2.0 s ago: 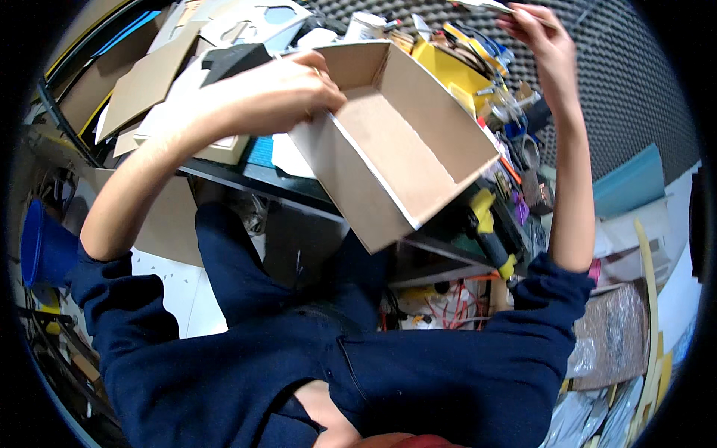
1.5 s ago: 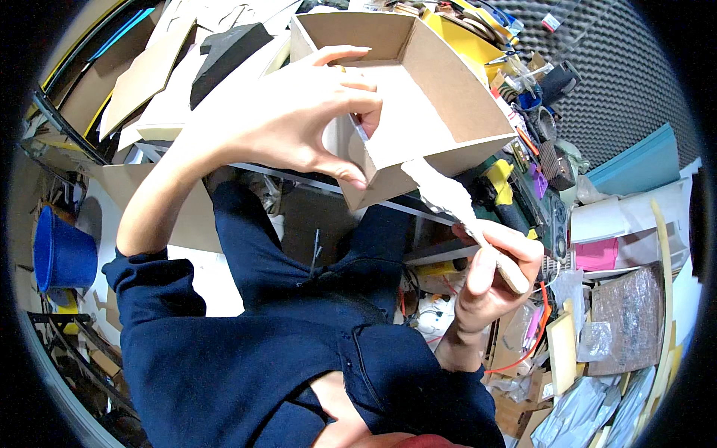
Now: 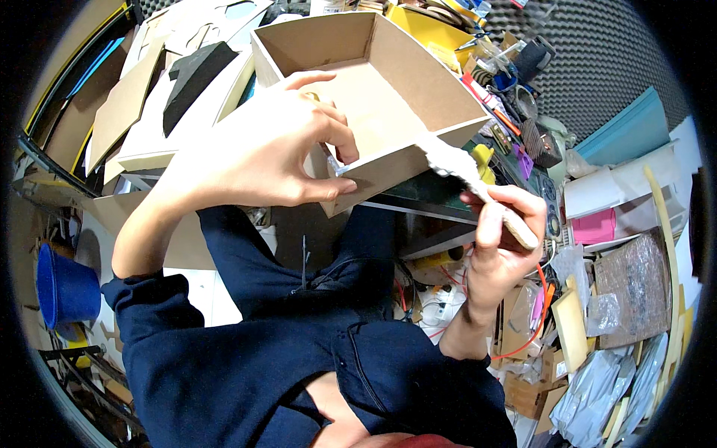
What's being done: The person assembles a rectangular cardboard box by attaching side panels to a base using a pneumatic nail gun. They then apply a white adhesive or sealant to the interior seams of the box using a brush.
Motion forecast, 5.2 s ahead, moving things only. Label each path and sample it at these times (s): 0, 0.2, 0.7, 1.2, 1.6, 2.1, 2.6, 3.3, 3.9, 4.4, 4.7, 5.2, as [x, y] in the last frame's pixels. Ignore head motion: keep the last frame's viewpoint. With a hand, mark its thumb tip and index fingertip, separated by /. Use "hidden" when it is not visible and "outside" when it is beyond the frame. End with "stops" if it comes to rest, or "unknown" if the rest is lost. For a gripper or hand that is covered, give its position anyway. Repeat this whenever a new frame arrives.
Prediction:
open brown cardboard box: [372, 103] [371, 104] [368, 105] [370, 107] [370, 106] [372, 107] [371, 106] [370, 107] [372, 109] [368, 111] [355, 104] [357, 110]
glue-coated brush: [479, 188] [464, 197] [464, 194] [498, 170] [509, 159] [519, 153] [526, 146] [530, 145] [528, 153] [511, 26] outside outside
left hand: [340, 181]/[336, 162] [339, 183]/[335, 168] [339, 181]/[333, 170] [334, 184]/[328, 172] [332, 184]/[325, 173] [336, 185]/[333, 174] [330, 186]/[327, 174] [334, 185]/[328, 176] [320, 180]/[325, 122] [339, 166]/[311, 129] [398, 154]/[388, 139] [216, 178]/[221, 182]
right hand: [484, 204]/[497, 191] [470, 212]/[484, 198] [471, 208]/[480, 193] [503, 185]/[509, 173] [518, 171]/[519, 163] [530, 164]/[528, 157] [536, 154]/[533, 149] [540, 157]/[540, 152] [531, 164]/[532, 156] [529, 38]/[522, 30] outside outside

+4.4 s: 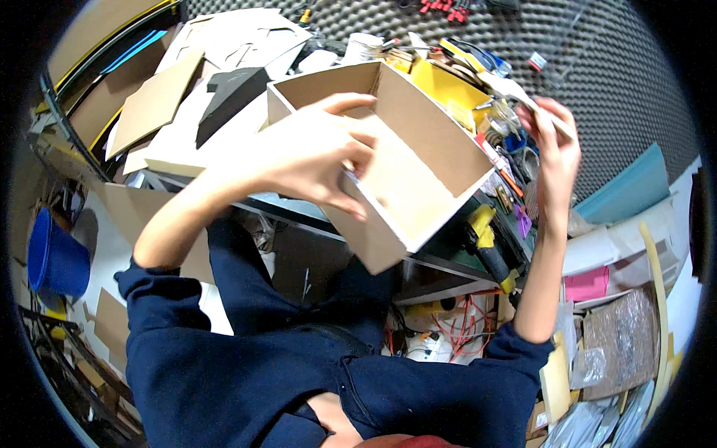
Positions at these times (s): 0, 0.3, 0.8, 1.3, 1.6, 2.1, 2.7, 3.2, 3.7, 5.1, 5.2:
open brown cardboard box: [390, 162] [375, 153] [369, 200] stops
glue-coated brush: [527, 102] [419, 30] [391, 37] [381, 33] [381, 33] [381, 33] hidden hidden hidden hidden hidden
flat rectangular cardboard panel: [155, 103] [155, 103] [155, 103] [155, 103] [155, 103] [159, 95] outside [423, 107] [402, 117] [409, 147] [411, 147]
left hand: [360, 210]/[341, 172] [411, 206]/[404, 192] [244, 197]/[248, 202] [288, 178]/[271, 145] [267, 196]/[258, 159] [144, 126]/[150, 109] outside/[167, 1] [319, 43]/[312, 50] [302, 51]/[299, 35] [244, 151]/[247, 129] [241, 148]/[245, 129]
right hand: [542, 111]/[537, 101] [432, 26]/[429, 25] [398, 30]/[400, 38] [541, 232]/[538, 204] [472, 255]/[495, 240] [441, 249]/[470, 239] [456, 251]/[498, 240] [502, 233]/[517, 213] [501, 223]/[510, 213] [483, 226]/[495, 212] [482, 227]/[494, 213]

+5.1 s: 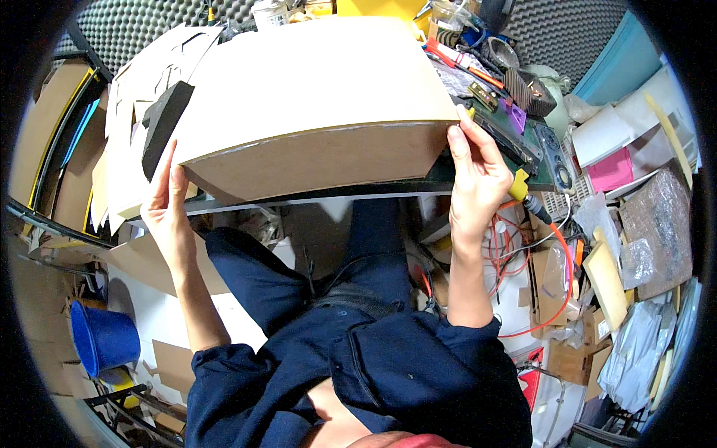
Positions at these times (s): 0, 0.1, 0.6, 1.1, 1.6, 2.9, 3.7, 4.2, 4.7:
flat rectangular cardboard panel: [319, 81] [322, 79] [312, 70] [292, 72] [294, 85] [269, 92] [268, 88] [278, 81] [310, 73]
left hand: [174, 168]/[172, 147] [171, 167]/[172, 147] [176, 160]/[174, 150] [180, 160]/[175, 149] [175, 178]/[171, 167] [179, 175]/[177, 171] [186, 170]/[181, 165] [382, 125]/[374, 86] [334, 127]/[304, 101]
right hand: [453, 132]/[462, 111] [453, 133]/[462, 112] [453, 104]/[450, 99] [452, 94]/[450, 94] [461, 113]/[462, 112] [467, 118]/[466, 118] [467, 101]/[470, 110] [448, 95]/[456, 94] [445, 96]/[454, 96]

